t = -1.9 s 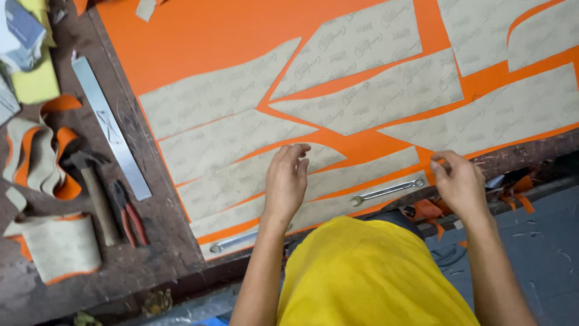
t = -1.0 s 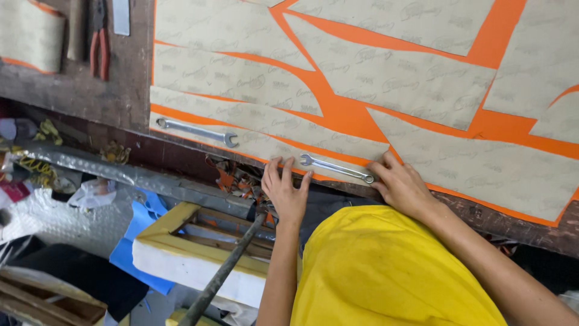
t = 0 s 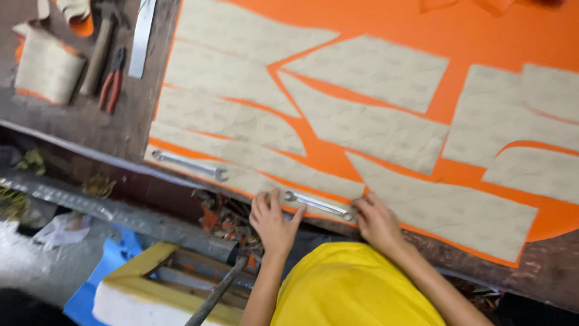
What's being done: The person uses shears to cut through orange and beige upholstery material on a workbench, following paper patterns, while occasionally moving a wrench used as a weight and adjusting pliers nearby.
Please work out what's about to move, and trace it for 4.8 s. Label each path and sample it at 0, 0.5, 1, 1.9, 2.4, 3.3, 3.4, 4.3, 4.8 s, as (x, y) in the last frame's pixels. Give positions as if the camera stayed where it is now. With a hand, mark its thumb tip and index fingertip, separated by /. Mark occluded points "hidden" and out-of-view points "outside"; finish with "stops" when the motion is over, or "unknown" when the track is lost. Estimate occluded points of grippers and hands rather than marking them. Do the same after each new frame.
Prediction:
red-handled pliers: (114, 79) (114, 79) (114, 79) (114, 79) (114, 79) (162, 131) (201, 162) (237, 187) (241, 180)
long narrow beige pattern strip: (258, 159) (258, 159) (258, 159) (258, 159) (258, 159) (222, 153) (228, 157) (237, 163) (235, 165)
left hand: (303, 207)/(277, 190) (294, 205)/(281, 191) (305, 219)/(295, 204) (196, 215)/(189, 208) (134, 136)/(118, 122) (219, 177)/(227, 160) (250, 199)/(257, 185) (260, 211)/(266, 196) (263, 200)/(270, 186)
right hand: (359, 213)/(354, 202) (399, 139)/(397, 133) (426, 46)/(421, 41) (360, 95)/(360, 92) (261, 172)/(260, 165) (299, 176)/(302, 170) (304, 187)/(306, 179) (316, 224)/(318, 215) (341, 218)/(342, 211)

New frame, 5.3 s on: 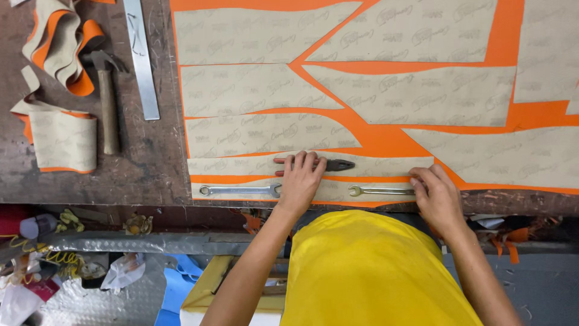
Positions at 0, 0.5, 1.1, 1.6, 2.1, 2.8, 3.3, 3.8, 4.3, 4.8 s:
red-handled pliers: (315, 166) (320, 168) (327, 162) stops
long narrow beige pattern strip: (311, 164) (339, 163) stops
left hand: (315, 173)/(321, 157) (350, 170)/(359, 152) (464, 103)/(468, 76) (476, 106)/(480, 80) outside outside outside outside outside outside
right hand: (414, 181)/(413, 172) (440, 192)/(441, 181) outside outside outside outside outside outside outside outside

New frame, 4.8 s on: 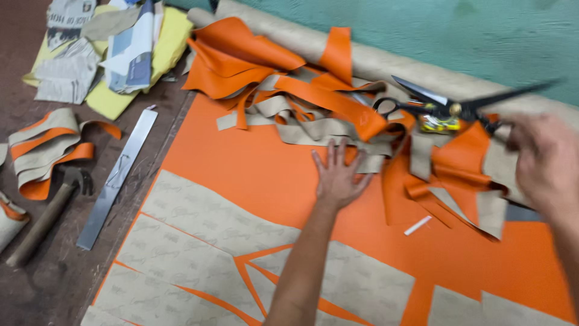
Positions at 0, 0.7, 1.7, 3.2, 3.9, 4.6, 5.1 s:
large black shears: (460, 109) outside outside outside outside outside outside
left hand: (371, 175)/(361, 152) outside outside outside outside outside outside
right hand: (514, 136)/(502, 130) outside outside outside outside outside outside

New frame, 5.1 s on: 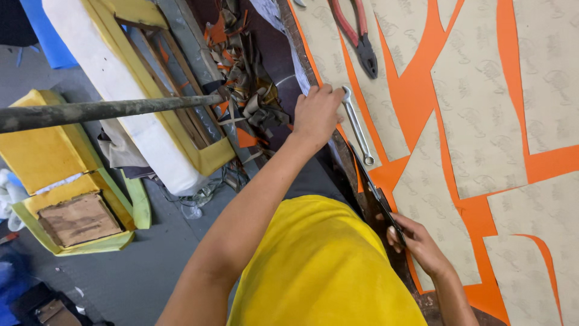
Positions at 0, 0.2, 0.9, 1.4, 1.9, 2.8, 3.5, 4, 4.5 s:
large black shears: (379, 197) (377, 194) (372, 174) (361, 159) (355, 146) (348, 129) (343, 112) (344, 102) (341, 93)
thin orange offcut strip: (357, 177) (357, 177) (357, 177) (357, 177) (357, 177) (357, 177) (337, 131) (333, 130) (333, 135)
left hand: (338, 119)/(339, 99) (339, 119)/(341, 95) (331, 96)/(329, 80) (325, 74)/(325, 49) (317, 58)/(324, 46) (315, 38)/(322, 33) (319, 77)/(317, 80) (317, 80)/(314, 84) (315, 87)/(313, 90)
right hand: (389, 230)/(380, 221) (387, 226)/(379, 218) (384, 208)/(374, 200) (370, 185)/(361, 181) (362, 170)/(354, 164) (355, 151)/(346, 149) (351, 135)/(341, 135) (353, 128)/(344, 127) (347, 116)/(339, 116)

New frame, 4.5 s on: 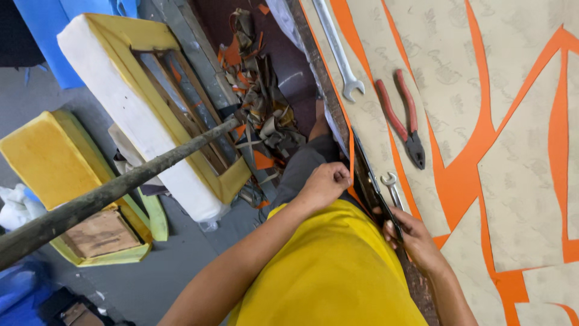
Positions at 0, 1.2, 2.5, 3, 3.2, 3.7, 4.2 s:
large black shears: (377, 190) (371, 164) (360, 139) (356, 131) (355, 128) (349, 114) (345, 96)
thin orange offcut strip: (351, 174) (348, 173) (344, 165) (327, 108) (328, 105) (325, 100) (324, 99)
left hand: (351, 182)/(348, 182) (345, 197)/(340, 197) (329, 208)/(333, 204) (329, 93)/(321, 78) (326, 90)/(322, 86) (320, 86)/(317, 84) (320, 89)/(316, 89)
right hand: (385, 221)/(375, 212) (380, 195)/(369, 187) (367, 166)/(356, 160) (365, 165)/(358, 165) (363, 161)/(354, 158) (356, 143)/(348, 139) (353, 127)/(345, 124)

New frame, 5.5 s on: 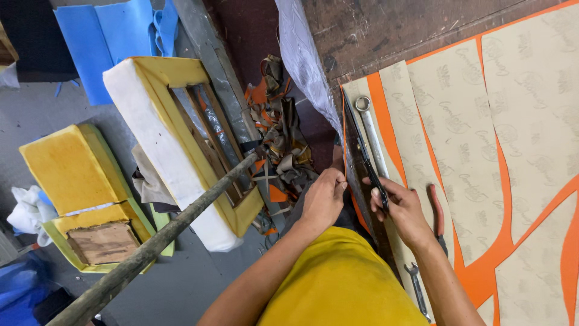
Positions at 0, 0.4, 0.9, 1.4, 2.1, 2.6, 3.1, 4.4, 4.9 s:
large black shears: (365, 158) (366, 159) (464, 268) outside (342, 299) (345, 300) (349, 299) (355, 296) (340, 304)
thin orange offcut strip: (346, 172) (326, 166) hidden hidden hidden hidden hidden hidden hidden
left hand: (344, 183)/(340, 182) (321, 178)/(321, 177) (372, 201)/(382, 193) (406, 297)/(418, 298) (403, 290)/(417, 292) (402, 291)/(416, 291) (402, 290)/(416, 292) (402, 289)/(416, 290) (418, 261)/(437, 267)
right hand: (372, 189)/(364, 183) (375, 190)/(365, 184) (442, 304)/(433, 291) outside (325, 322)/(321, 303) (328, 321)/(324, 301) (330, 319)/(327, 300) (336, 312)/(334, 297) outside/(319, 307)

